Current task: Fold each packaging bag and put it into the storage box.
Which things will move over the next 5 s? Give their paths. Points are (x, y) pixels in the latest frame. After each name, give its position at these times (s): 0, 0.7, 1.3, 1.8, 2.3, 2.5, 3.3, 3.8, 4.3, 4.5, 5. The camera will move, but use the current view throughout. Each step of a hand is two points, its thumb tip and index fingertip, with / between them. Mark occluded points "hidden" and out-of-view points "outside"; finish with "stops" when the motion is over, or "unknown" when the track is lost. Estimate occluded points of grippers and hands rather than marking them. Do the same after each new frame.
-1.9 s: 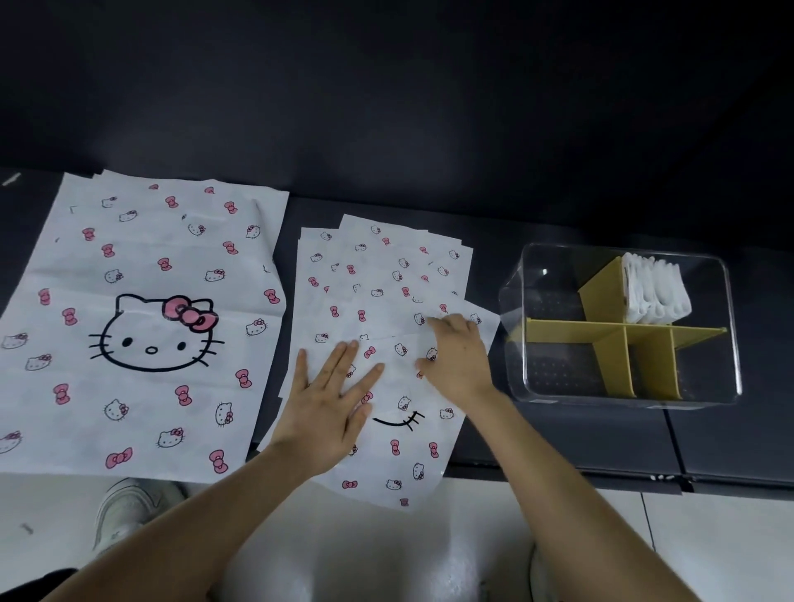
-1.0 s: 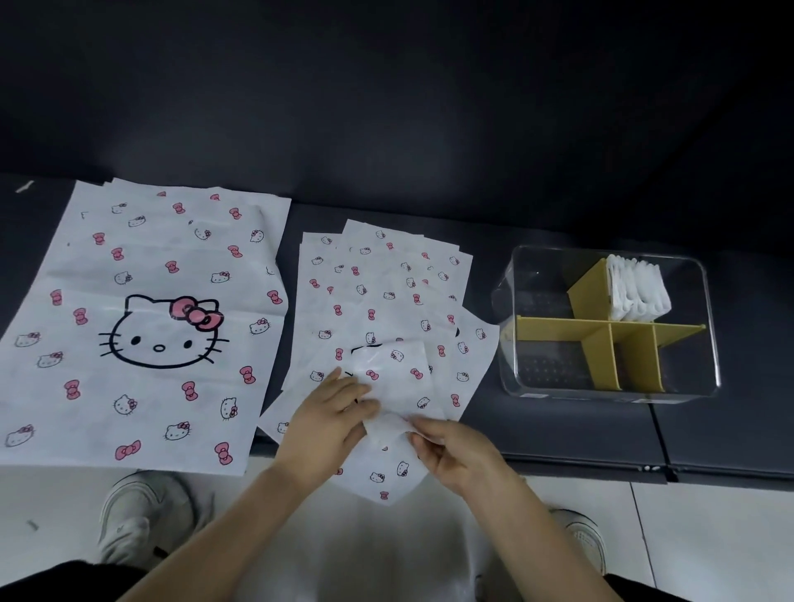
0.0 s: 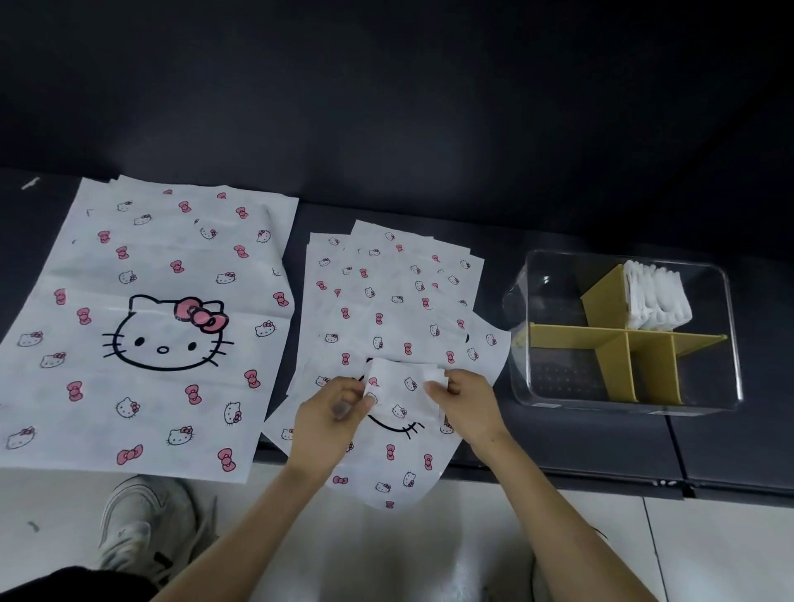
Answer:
small white Hello Kitty packaging bag: (403, 391) (406, 393) (406, 390) (410, 385) (607, 367) (747, 370) (687, 294) (665, 293) (658, 296) (657, 297) hidden
left hand: (371, 395)/(367, 391) (397, 391)/(388, 362) (394, 394)/(385, 359) (400, 382)/(378, 343) (568, 341)/(563, 372) (638, 319)/(636, 313) (640, 320)/(636, 303) (641, 322)/(643, 303) (598, 314)/(596, 300) (575, 313)/(570, 300) (358, 380)/(347, 378)
right hand: (430, 382)/(445, 399) (428, 378)/(453, 390) (421, 389)/(425, 398) (423, 395)/(433, 368) (621, 371)/(625, 355) (767, 374)/(774, 371) (693, 289)/(711, 309) (670, 291)/(681, 313) (660, 294)/(659, 315) (666, 293)/(652, 303) (409, 421)/(418, 396)

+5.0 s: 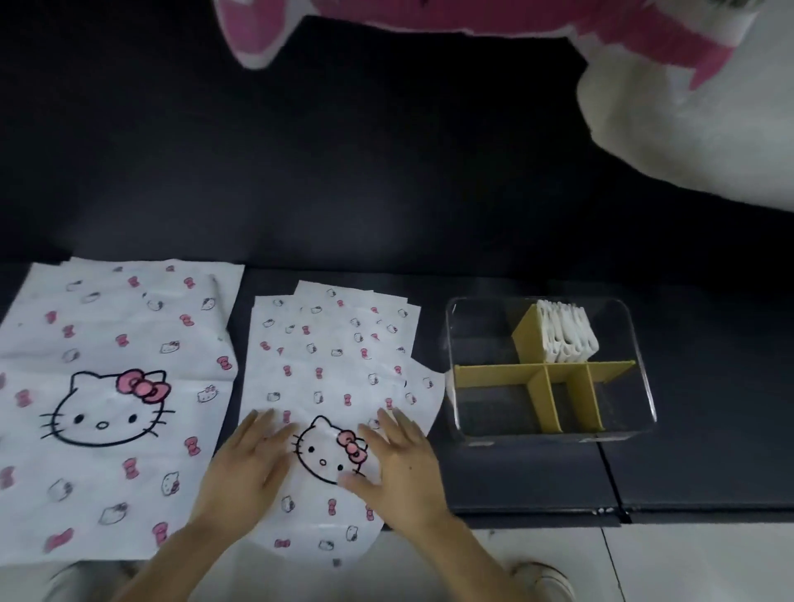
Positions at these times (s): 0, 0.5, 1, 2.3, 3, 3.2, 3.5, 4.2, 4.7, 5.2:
small white Hello Kitty packaging bag: (333, 444) (307, 458) (311, 434) (331, 436) (332, 436) (333, 438) (331, 439) (335, 454) (353, 459) (334, 468)
left hand: (291, 437)/(288, 436) (249, 468)/(254, 451) (260, 442)/(234, 467) (317, 447)/(317, 420) (332, 472)/(318, 423) (331, 474)/(316, 421) (332, 474)/(316, 422) (349, 495)/(356, 478) (305, 487)/(320, 488) (291, 474)/(253, 504)
right hand: (339, 474)/(356, 447) (337, 463)/(345, 477) (364, 406)/(354, 414) (399, 433)/(409, 447) (358, 447)/(384, 419) (365, 465)/(394, 442) (395, 469)/(424, 448) (353, 488)/(359, 486) (389, 480)/(387, 450) (376, 475)/(369, 475)

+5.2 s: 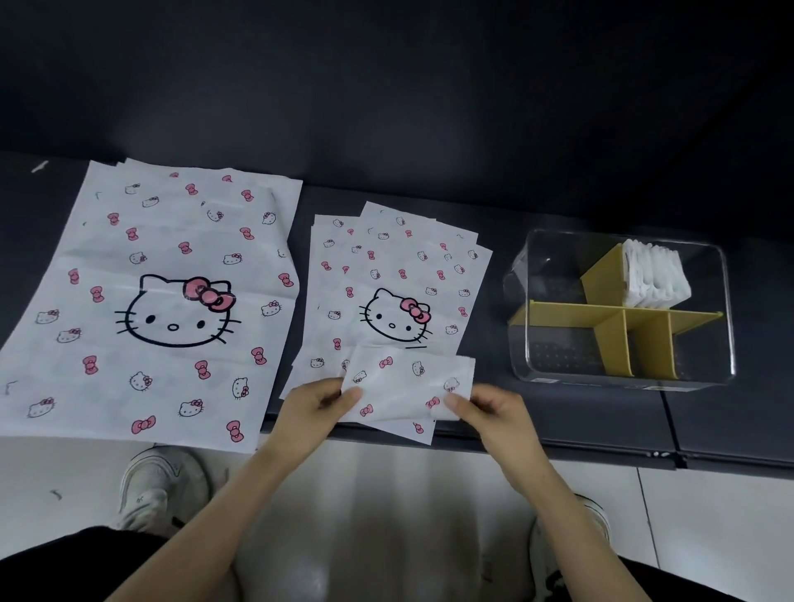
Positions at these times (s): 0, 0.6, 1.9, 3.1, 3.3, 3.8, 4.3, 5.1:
small white Hello Kitty packaging bag: (407, 386) (387, 390) (390, 398) (417, 374) (411, 370) stops
left hand: (357, 389)/(327, 411) (332, 377)/(328, 350) (376, 406)/(358, 362) (390, 378)/(360, 402) (389, 365)/(376, 390) (378, 359)/(366, 352) (362, 371)/(372, 354) (407, 371)/(400, 345)
right hand: (444, 398)/(439, 396) (437, 390)/(453, 407) (432, 388)/(436, 370) (422, 381)/(434, 355) (430, 360)/(447, 382) (436, 359)/(455, 380) (434, 358)/(456, 375) (427, 371)/(427, 362)

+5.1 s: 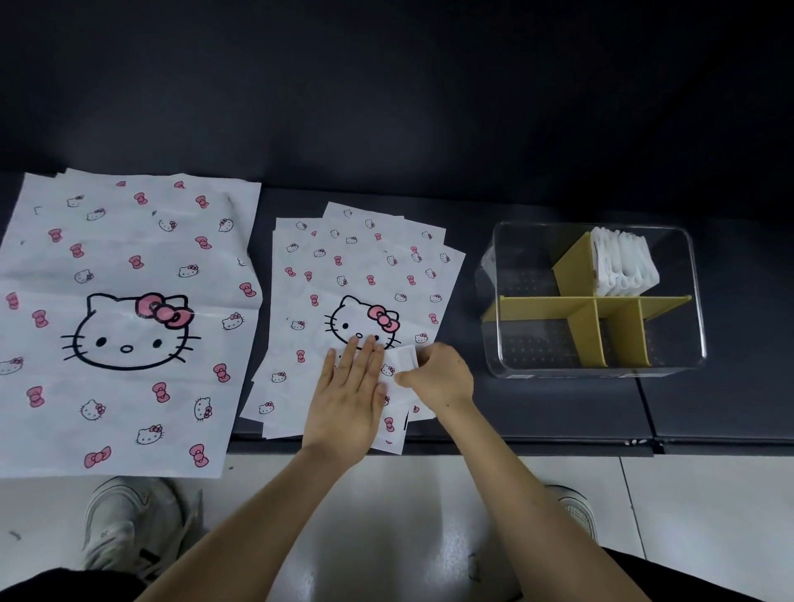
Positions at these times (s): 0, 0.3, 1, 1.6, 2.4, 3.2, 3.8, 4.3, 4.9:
small white Hello Kitty packaging bag: (382, 374) (379, 378) (493, 373) (764, 304) (657, 261) hidden hidden hidden hidden
small white Hello Kitty packaging bag: (365, 323) (365, 323) (365, 323) (365, 323) (365, 323) (365, 323) (348, 373) (370, 373) (356, 368)
left hand: (379, 377)/(372, 350) (382, 378)/(372, 346) (477, 360)/(475, 361) (632, 300)/(653, 279) (604, 297)/(617, 278) (383, 336)/(369, 330) (290, 445)/(310, 389) (296, 366)/(286, 391) (289, 372)/(268, 360)
right hand: (401, 375)/(400, 366) (401, 371)/(404, 369) (513, 349)/(502, 336) (790, 292)/(760, 315) (659, 250)/(682, 275) (524, 291)/(520, 296) (384, 396)/(392, 417) (425, 337)/(407, 347) (421, 354)/(423, 368)

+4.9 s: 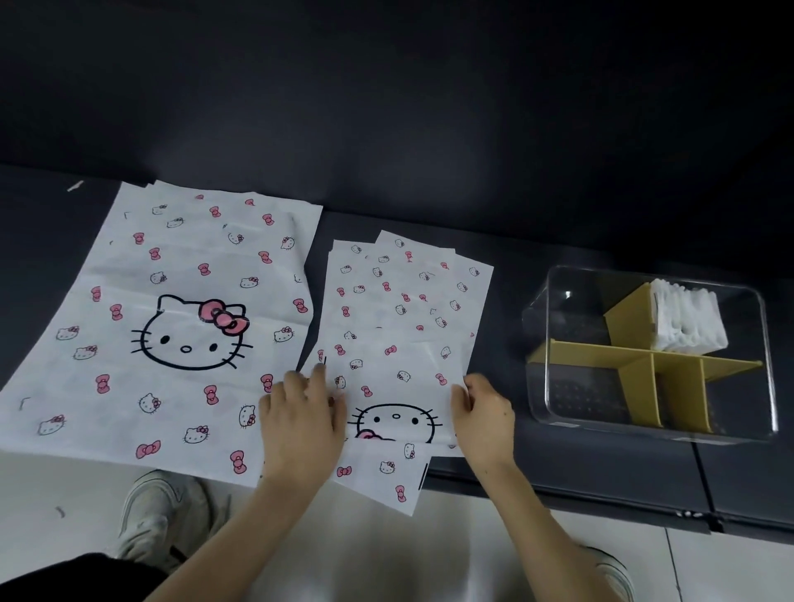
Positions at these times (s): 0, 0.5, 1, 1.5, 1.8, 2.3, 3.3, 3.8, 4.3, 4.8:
small white Hello Kitty packaging bag: (395, 393) (388, 400) (394, 395) (391, 394) (391, 398) (380, 403) (380, 399) (385, 401) (386, 400) (398, 398)
left hand: (333, 391)/(313, 376) (377, 413)/(374, 380) (379, 409)/(380, 378) (384, 389)/(380, 370) (384, 413)/(378, 378) (372, 435)/(364, 396) (383, 444)/(364, 393) (383, 442)/(362, 393) (383, 442)/(364, 394) (388, 435)/(382, 386)
right hand: (462, 388)/(464, 403) (453, 378)/(461, 398) (460, 382)/(467, 401) (450, 378)/(471, 404) (441, 376)/(464, 404) (435, 372)/(443, 397) (452, 421)/(482, 412) (463, 420)/(476, 431) (453, 428)/(465, 415) (455, 451)/(468, 428)

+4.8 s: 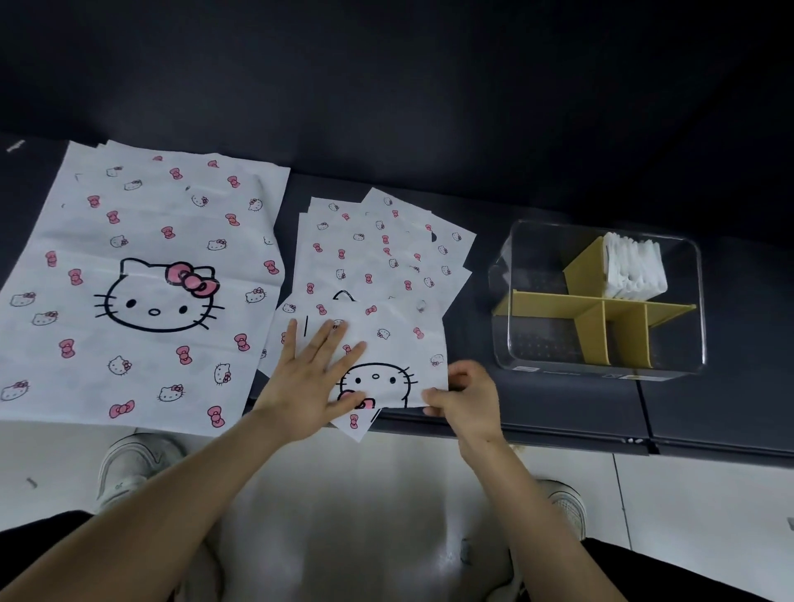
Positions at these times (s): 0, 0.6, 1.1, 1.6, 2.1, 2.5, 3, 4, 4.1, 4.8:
small white Hello Kitty packaging bag: (372, 354) (395, 358) (403, 374) (390, 372) (389, 368) (388, 368) (389, 364) (392, 365) (391, 366) (406, 374)
left hand: (363, 386)/(356, 343) (384, 390)/(395, 381) (360, 383)/(347, 401) (341, 355)/(333, 343) (336, 345)/(330, 333) (341, 350)/(339, 342) (335, 372)/(362, 333) (378, 377)/(365, 333) (379, 375)/(367, 333) (388, 382)/(365, 404)
right hand: (426, 396)/(438, 375) (400, 395)/(413, 380) (423, 375)/(437, 354) (411, 349)/(414, 344) (415, 345)/(415, 346) (414, 343)/(414, 347) (414, 343)/(414, 345) (438, 356)/(443, 327) (433, 363)/(433, 344) (436, 374)/(437, 382)

